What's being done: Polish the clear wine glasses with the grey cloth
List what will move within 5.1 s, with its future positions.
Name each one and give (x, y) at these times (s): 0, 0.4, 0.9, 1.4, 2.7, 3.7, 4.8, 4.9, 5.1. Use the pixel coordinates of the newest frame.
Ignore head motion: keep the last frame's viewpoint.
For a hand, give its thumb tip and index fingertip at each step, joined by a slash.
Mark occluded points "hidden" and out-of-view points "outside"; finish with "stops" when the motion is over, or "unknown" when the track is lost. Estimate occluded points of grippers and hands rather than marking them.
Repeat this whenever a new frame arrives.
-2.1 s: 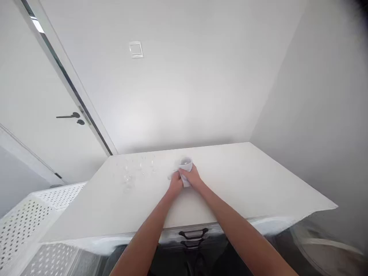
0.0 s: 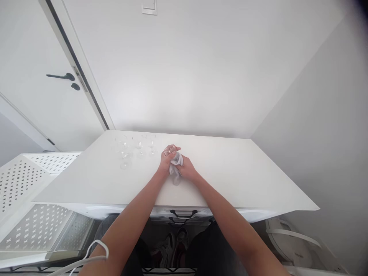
grey cloth: (176, 166) (176, 170) (180, 176) (176, 164) (190, 156) hidden (198, 157) (198, 157) (201, 155)
clear wine glass: (173, 156) (172, 156) (175, 157) (171, 153) (178, 154) (179, 155) (202, 146) (203, 146) (207, 144)
left hand: (175, 152)/(176, 150) (173, 153)/(176, 151) (173, 154)/(177, 151) (168, 147)/(171, 147) unknown
right hand: (173, 164)/(174, 162) (173, 166)/(173, 164) (176, 166)/(174, 164) (182, 151)/(180, 156) (191, 152)/(190, 155) unknown

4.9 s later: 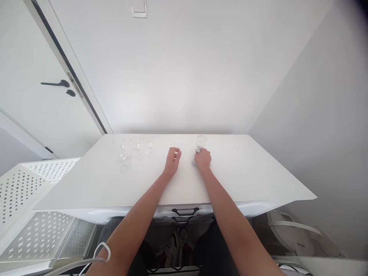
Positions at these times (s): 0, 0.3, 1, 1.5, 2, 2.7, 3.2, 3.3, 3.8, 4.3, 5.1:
grey cloth: (197, 156) (200, 153) (191, 159) (192, 162) (190, 161) (187, 159) (188, 157) (188, 158) (180, 154) (186, 158) (182, 153)
left hand: (181, 152)/(181, 155) (180, 152)/(181, 156) (174, 154)/(172, 143) (179, 155)/(176, 144) (182, 158)/(178, 146) (171, 154)/(170, 143) (183, 156)/(182, 149) (188, 159)/(186, 152) (174, 148)/(174, 153) (180, 155)/(180, 153) (173, 150)/(176, 148)
right hand: (198, 153)/(197, 153) (201, 152)/(202, 151) (195, 146)/(189, 149) (199, 143)/(192, 145) unknown

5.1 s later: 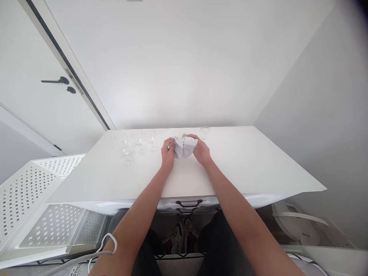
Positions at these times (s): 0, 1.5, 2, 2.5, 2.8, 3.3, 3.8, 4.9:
grey cloth: (184, 146) (184, 148) (197, 136) (190, 142) (185, 145) (186, 146) (187, 146) (187, 149)
clear wine glass: (152, 140) (152, 140) (172, 145) (177, 145) (176, 145) (175, 146) (176, 146) (179, 148)
left hand: (174, 144)/(177, 142) (149, 142)/(150, 137) (179, 144)/(174, 138) (184, 148)/(183, 142) (182, 146)/(179, 141) (182, 147)/(179, 142) (182, 148)/(179, 143) (186, 151)/(183, 145)
right hand: (197, 140)/(187, 137) (189, 147)/(188, 143) (193, 142)/(195, 142) unknown

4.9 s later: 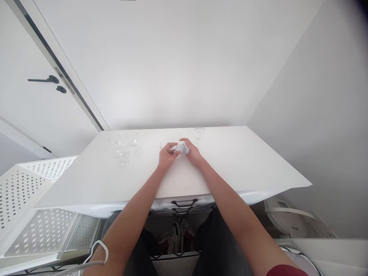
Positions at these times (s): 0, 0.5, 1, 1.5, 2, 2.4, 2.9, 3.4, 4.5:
grey cloth: (181, 149) (180, 147) (181, 146) (182, 146) (181, 147) (179, 148) (176, 145) (178, 147) (195, 143)
left hand: (181, 150)/(177, 145) (180, 150)/(177, 144) (180, 149)/(177, 143) (179, 149)/(176, 142) (177, 147)/(173, 141) (174, 144)/(170, 142) (174, 145)/(169, 142) (176, 146)/(171, 143) (168, 146)/(171, 151)
right hand: (185, 140)/(181, 140) (184, 143)/(181, 139) (185, 142)/(180, 138) (187, 141)/(183, 141) (185, 141)/(181, 141) (182, 142)/(180, 142) (180, 143)/(178, 142) (183, 141)/(179, 140) (194, 140)/(192, 140)

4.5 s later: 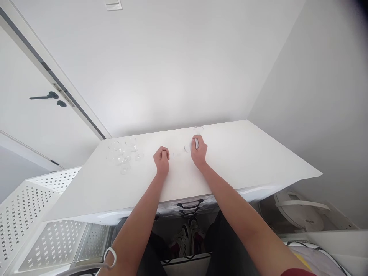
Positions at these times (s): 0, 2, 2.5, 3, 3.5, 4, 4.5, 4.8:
grey cloth: (195, 143) (183, 146) (187, 143) (194, 138) (166, 143) (166, 142) (159, 134) (164, 140)
clear wine glass: (177, 153) (181, 154) (174, 151) (166, 148) (162, 144) (165, 148) (160, 139) (164, 143)
left hand: (168, 150)/(171, 154) (182, 161)/(177, 166) unknown
right hand: (193, 140)/(191, 141) (186, 144)/(183, 148) unknown

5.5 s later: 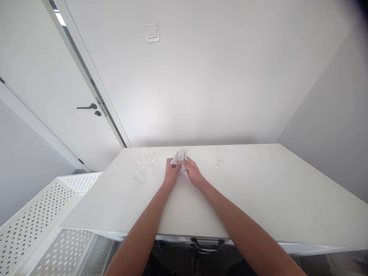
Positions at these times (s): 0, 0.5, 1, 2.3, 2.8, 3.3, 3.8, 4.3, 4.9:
grey cloth: (181, 159) (181, 166) hidden (180, 170) (180, 175) (179, 178) (182, 165) (180, 165) (179, 173)
clear wine glass: (178, 157) (175, 159) (174, 162) (173, 164) (176, 162) (175, 165) (176, 163) (174, 159) (174, 159)
left hand: (180, 161)/(177, 161) (177, 160)/(178, 156) (169, 157)/(173, 153) (171, 159)/(174, 152) (169, 157)/(179, 157) (172, 157)/(178, 159) (178, 160)/(181, 161) (172, 158)/(178, 158) (168, 157)/(178, 158)

